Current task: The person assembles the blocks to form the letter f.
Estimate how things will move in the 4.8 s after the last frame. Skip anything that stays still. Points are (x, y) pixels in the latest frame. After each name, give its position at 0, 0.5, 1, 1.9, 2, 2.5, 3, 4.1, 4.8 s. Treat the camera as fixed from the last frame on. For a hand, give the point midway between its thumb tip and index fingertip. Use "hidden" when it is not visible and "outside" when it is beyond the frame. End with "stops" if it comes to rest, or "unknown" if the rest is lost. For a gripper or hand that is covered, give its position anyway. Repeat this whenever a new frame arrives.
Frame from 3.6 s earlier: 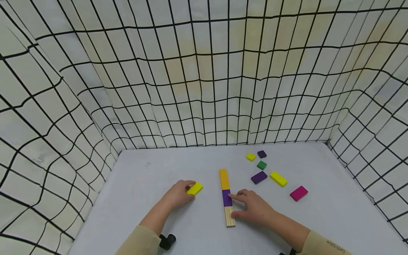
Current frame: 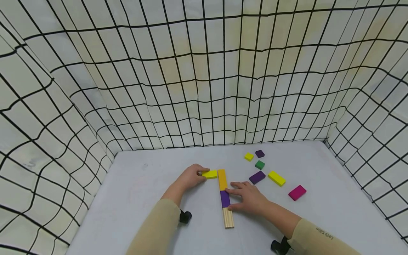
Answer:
dark purple rectangular block: (257, 177) (257, 177) (257, 177) (257, 177) (257, 177) (257, 177) (257, 177) (256, 177) (246, 174)
right hand: (218, 198) (218, 198) (218, 198) (218, 196) (219, 195) (229, 188) (246, 177) (248, 178) (237, 175)

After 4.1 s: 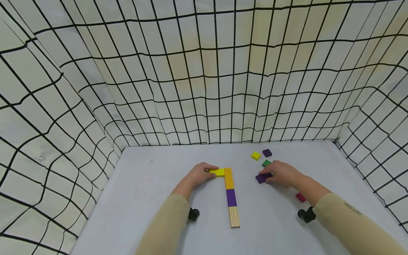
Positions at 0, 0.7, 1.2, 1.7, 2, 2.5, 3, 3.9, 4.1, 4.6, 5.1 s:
dark purple rectangular block: (263, 177) (253, 174) (243, 171) (239, 171) stops
right hand: (254, 178) (244, 174) (233, 171) (229, 171) (229, 171) (234, 170) (233, 171) (238, 169) (243, 170) (272, 175) (294, 185)

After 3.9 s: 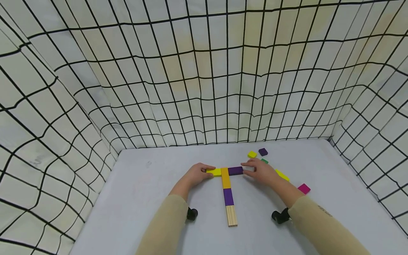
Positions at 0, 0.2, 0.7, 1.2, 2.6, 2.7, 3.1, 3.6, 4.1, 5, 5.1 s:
magenta rectangular block: (304, 189) (304, 189) (304, 189) (304, 189) (300, 182) (300, 182) (302, 180) (300, 171) (283, 161) (238, 155) (234, 155)
right hand: (234, 169) (239, 169) (268, 173) (289, 183) (293, 183) (293, 181) (296, 177) (294, 166) (277, 156) (231, 151) (228, 150)

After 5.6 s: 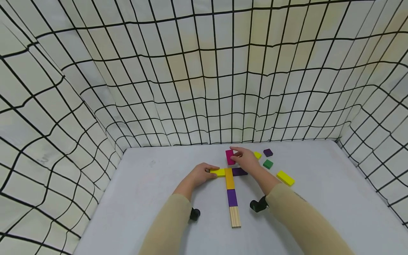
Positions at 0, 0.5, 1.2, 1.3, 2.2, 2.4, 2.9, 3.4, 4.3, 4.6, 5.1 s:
right hand: (222, 152) (220, 154) (222, 156) (222, 156) (220, 160) (220, 160) (220, 160) (220, 158) (249, 156) (263, 162) (273, 175)

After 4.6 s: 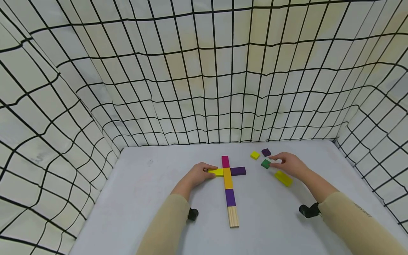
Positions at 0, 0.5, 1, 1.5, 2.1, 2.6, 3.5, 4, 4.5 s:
yellow rectangular block: (284, 178) (284, 178) (282, 178) (284, 178) (283, 174) (270, 165) (242, 157) (238, 158) (238, 159)
right hand: (261, 162) (271, 174) (271, 175) (271, 175) (272, 169) (261, 158) (233, 151) (230, 153) (230, 155)

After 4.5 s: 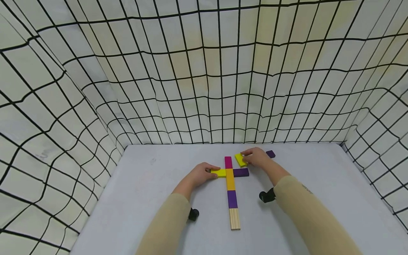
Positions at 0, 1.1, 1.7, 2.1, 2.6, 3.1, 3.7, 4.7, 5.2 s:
yellow rectangular block: (241, 160) (240, 160) (240, 157) (240, 156) (239, 154) (238, 152) (234, 151) (229, 151) (229, 151)
right hand: (233, 155) (232, 159) (232, 156) (233, 156) (232, 153) (231, 152) (228, 151) (223, 151) unknown

